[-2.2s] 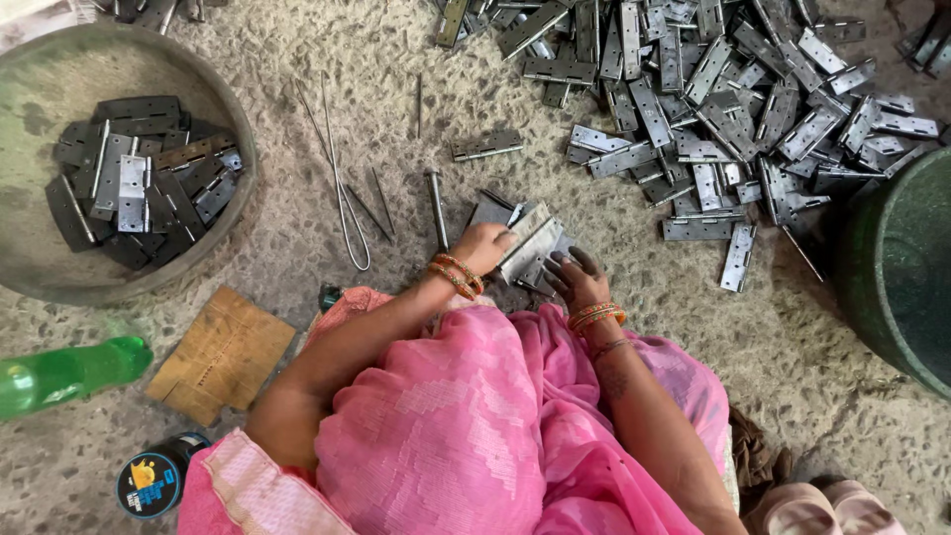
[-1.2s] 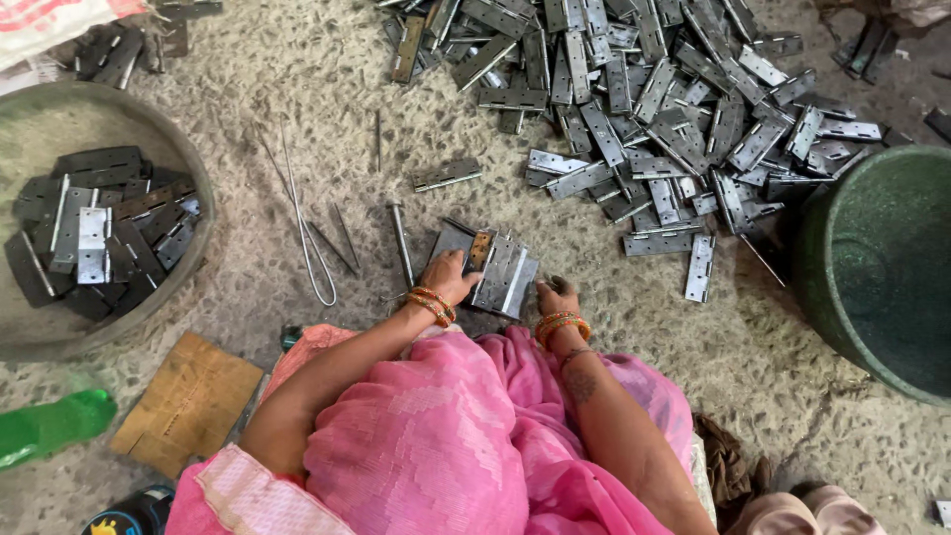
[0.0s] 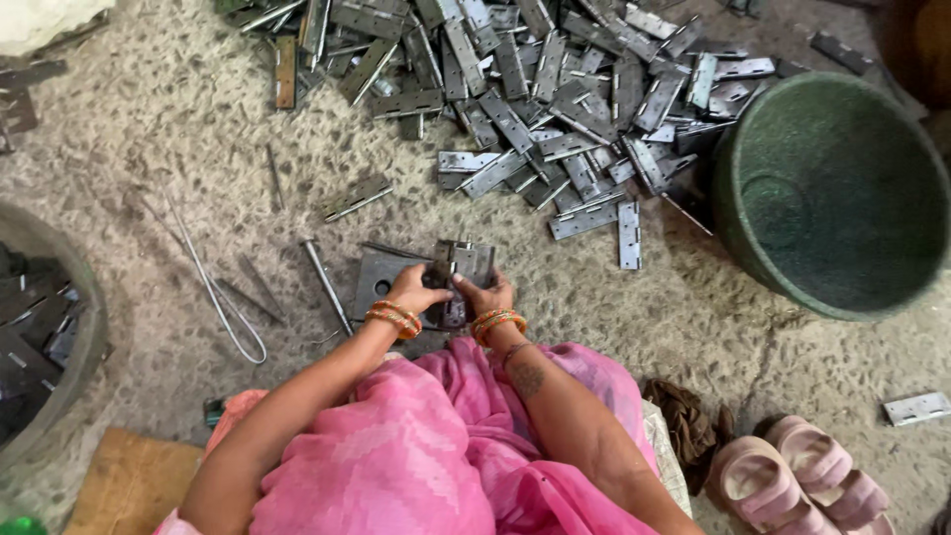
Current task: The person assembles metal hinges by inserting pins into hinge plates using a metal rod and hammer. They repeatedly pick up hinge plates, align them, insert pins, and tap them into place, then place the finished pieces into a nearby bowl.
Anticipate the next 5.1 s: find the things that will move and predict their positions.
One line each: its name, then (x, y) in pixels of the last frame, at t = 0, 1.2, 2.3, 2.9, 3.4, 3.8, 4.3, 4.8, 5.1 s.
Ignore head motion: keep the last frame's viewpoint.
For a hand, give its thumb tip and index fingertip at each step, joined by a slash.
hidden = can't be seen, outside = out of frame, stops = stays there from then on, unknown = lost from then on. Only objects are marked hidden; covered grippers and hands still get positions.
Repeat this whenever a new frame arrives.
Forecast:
long steel bolt used as hammer: (328, 288) (328, 288) (132, 298) (98, 221) (350, 280) (382, 317) (203, 229) (367, 299) (310, 251)
stack of metal hinges: (468, 272) (352, 326) (366, 307) (372, 305) (386, 314) (393, 315) (384, 308) (381, 312) (372, 308)
left hand: (462, 290)/(449, 266) (256, 357)/(231, 350) (147, 354)/(150, 329) (147, 326)/(142, 286) (323, 329)/(318, 311) (357, 349)/(352, 322) (218, 334)/(194, 302) (339, 338)/(336, 316) (295, 307)/(288, 281)
right hand: (451, 267)/(466, 253) (326, 336)/(337, 308) (345, 320)/(353, 290) (353, 317)/(360, 291) (362, 324)/(367, 297) (369, 319)/(372, 304) (366, 318)/(373, 293) (364, 319)/(365, 306) (364, 320)/(365, 306)

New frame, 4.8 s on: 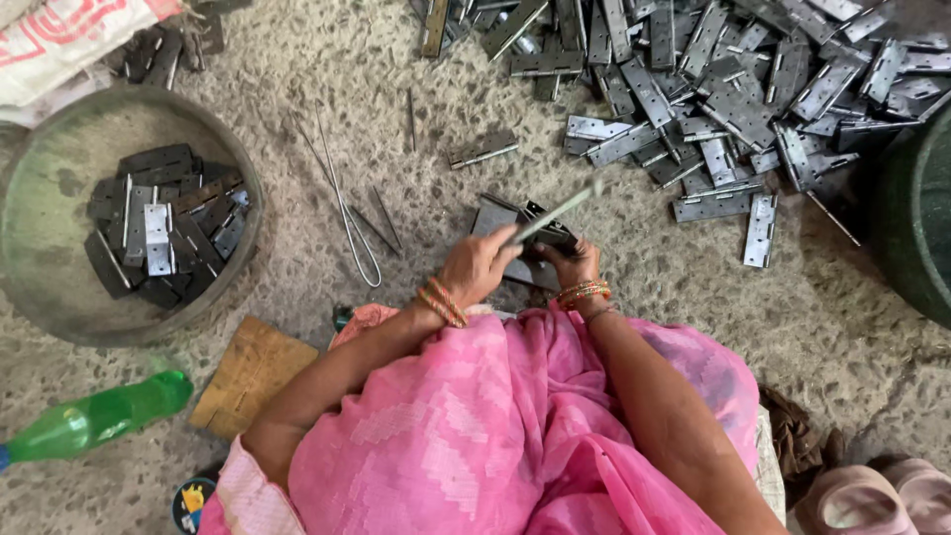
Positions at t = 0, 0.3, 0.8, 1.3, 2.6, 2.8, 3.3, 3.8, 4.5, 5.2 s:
long steel bolt used as hammer: (550, 217) (536, 151) (529, 215) (508, 85) (522, 107) (552, 211) (487, 84) (537, 162) (550, 165) (464, 211)
stack of metal hinges: (550, 236) (540, 232) (544, 215) (545, 219) (541, 219) (550, 226) (541, 220) stops
left hand: (518, 249)/(515, 229) (508, 202)/(506, 177) (506, 240)/(501, 225) (484, 170)/(473, 127) (483, 191)/(475, 156) (523, 241)/(521, 212) (474, 179)/(464, 143) (498, 205)/(495, 179) (498, 213)/(493, 190) (447, 229)/(442, 232)
right hand: (532, 240)/(536, 227) (530, 241)/(534, 228) (521, 230)/(537, 200) (522, 226)/(537, 202) (519, 227)/(532, 202) (524, 229)/(535, 205) (519, 228)/(532, 203) stops

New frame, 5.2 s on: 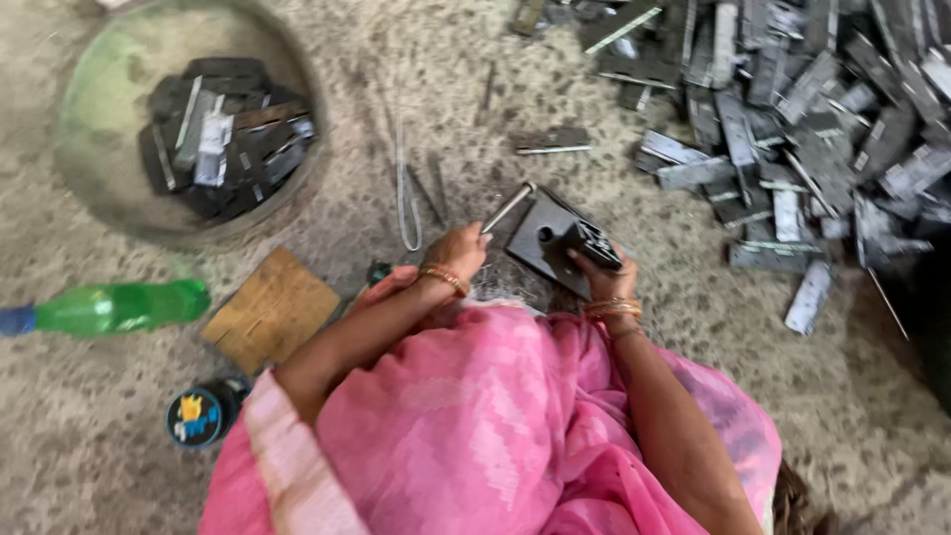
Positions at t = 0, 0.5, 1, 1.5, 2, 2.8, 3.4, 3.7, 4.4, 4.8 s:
long steel bolt used as hammer: (504, 210) (534, 196) (548, 185) stops
stack of metal hinges: (591, 245) (636, 246) (637, 168) (470, 103) (270, 71) stops
dull grey hinge: (553, 141) (553, 141) (553, 141) (553, 141) (553, 141) (709, 44) (710, 72) outside (708, 147) (745, 148)
left hand: (496, 230)/(489, 230) (519, 237)/(515, 223) (615, 213)/(608, 211) (503, 111)/(496, 96) (474, 61)/(476, 61) (679, 46)/(681, 37) (692, 87)/(674, 88) outside (691, 168)/(684, 154) (734, 155)/(712, 156)
right hand: (572, 245)/(587, 230) (643, 228)/(630, 240) (603, 166)/(608, 161) (573, 167)/(584, 124) (668, 209)/(665, 197) (747, 147)/(739, 143) (731, 151)/(722, 148) (728, 150)/(720, 147) (710, 157)/(695, 164) (738, 150)/(729, 150)

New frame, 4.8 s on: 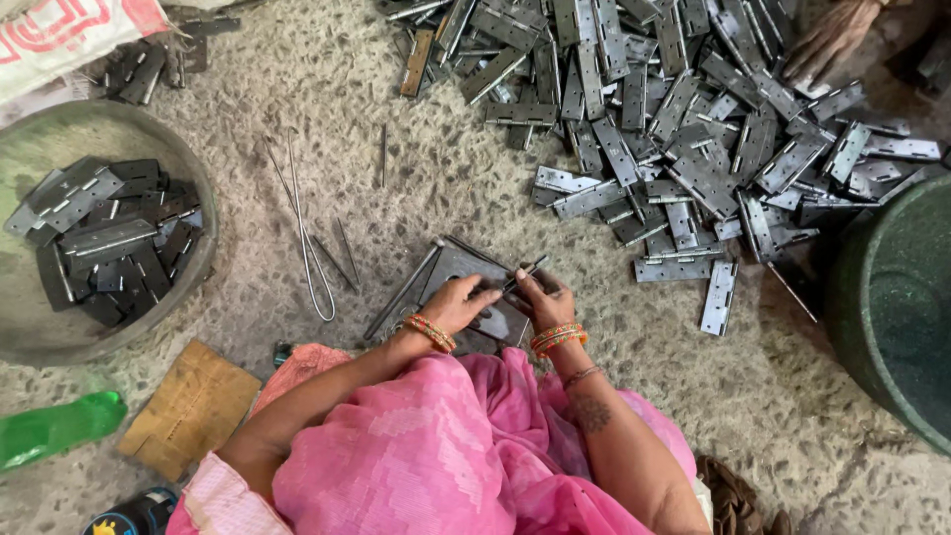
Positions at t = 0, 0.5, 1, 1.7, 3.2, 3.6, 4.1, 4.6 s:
dull grey hinge: (513, 279) (488, 290) (513, 287) (501, 297) (509, 312) stops
grey steel hinge: (588, 199) (588, 199) (588, 199) (544, 203) (512, 291) (502, 285) (497, 288) (499, 294)
left hand: (501, 290)/(489, 287) (478, 273)/(486, 281) (554, 232)/(549, 218) (543, 212)/(551, 182) (498, 306)/(480, 287) (483, 271)/(490, 271) (488, 314)/(480, 297) (531, 215)/(539, 203)
right hand: (523, 271)/(521, 265) (505, 283)/(503, 281) (531, 283)/(531, 275) (520, 281)/(534, 266) (507, 268)/(502, 275) (509, 265)/(506, 260) (527, 270)/(537, 261) (540, 266)/(552, 252)

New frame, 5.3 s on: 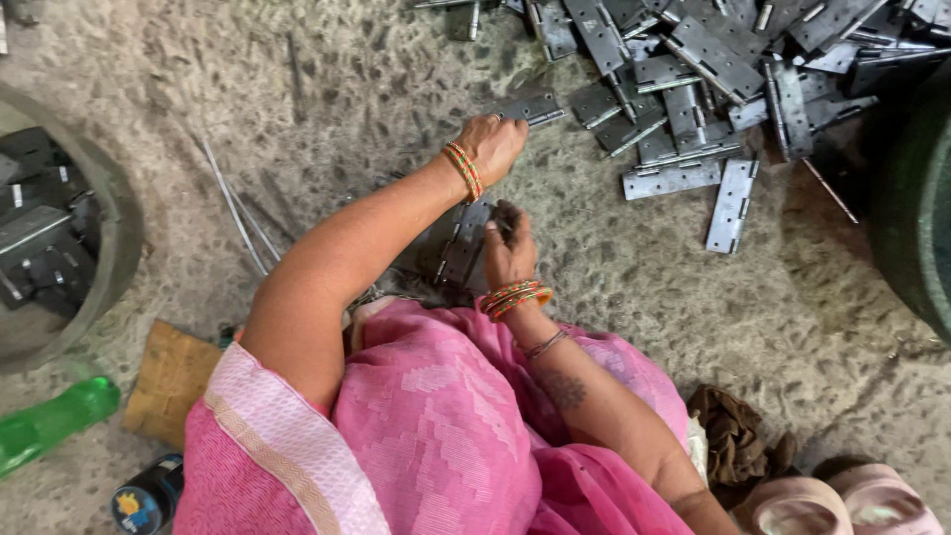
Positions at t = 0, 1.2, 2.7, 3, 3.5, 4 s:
shiny silver hinge: (528, 111) (436, 237) (391, 258) stops
steel hinge with rusty leaf: (672, 180) (672, 180) (536, 183) (401, 244) (367, 249) (400, 244)
left hand: (507, 145)/(522, 118) (403, 279)/(402, 243) (370, 275)/(358, 243) (373, 279)/(364, 246) (356, 258)/(347, 237) (397, 288)/(388, 262)
right hand: (489, 218)/(502, 194) (561, 205)/(579, 164) (527, 177)/(538, 150) (413, 217)/(409, 206) (478, 236)/(504, 206) (685, 228)/(720, 217)

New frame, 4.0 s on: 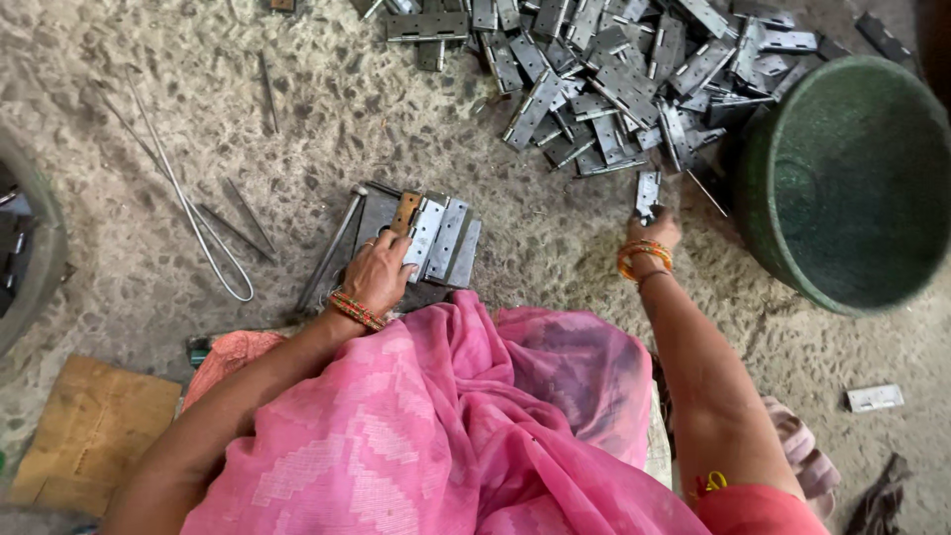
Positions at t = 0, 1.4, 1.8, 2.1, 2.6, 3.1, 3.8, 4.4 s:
steel hinge with rusty leaf: (413, 230) (383, 237) stops
bright silver hinge: (646, 198) (387, 211) (335, 94) (375, 207) (447, 220) (481, 203) (474, 224) (440, 225)
left hand: (415, 268)/(406, 245) (369, 230)/(360, 223) (337, 156)/(302, 122) (354, 233)/(347, 222) (420, 251)/(419, 239) (463, 256)/(447, 227) (448, 268)/(438, 219) (427, 245)/(418, 234)
right hand: (631, 214)/(653, 206) (462, 205)/(438, 210) (478, 215)/(470, 214) (468, 217)/(461, 214) (451, 198)/(444, 195) (501, 203)/(467, 206) (489, 211)/(472, 226) (470, 198)/(453, 225)

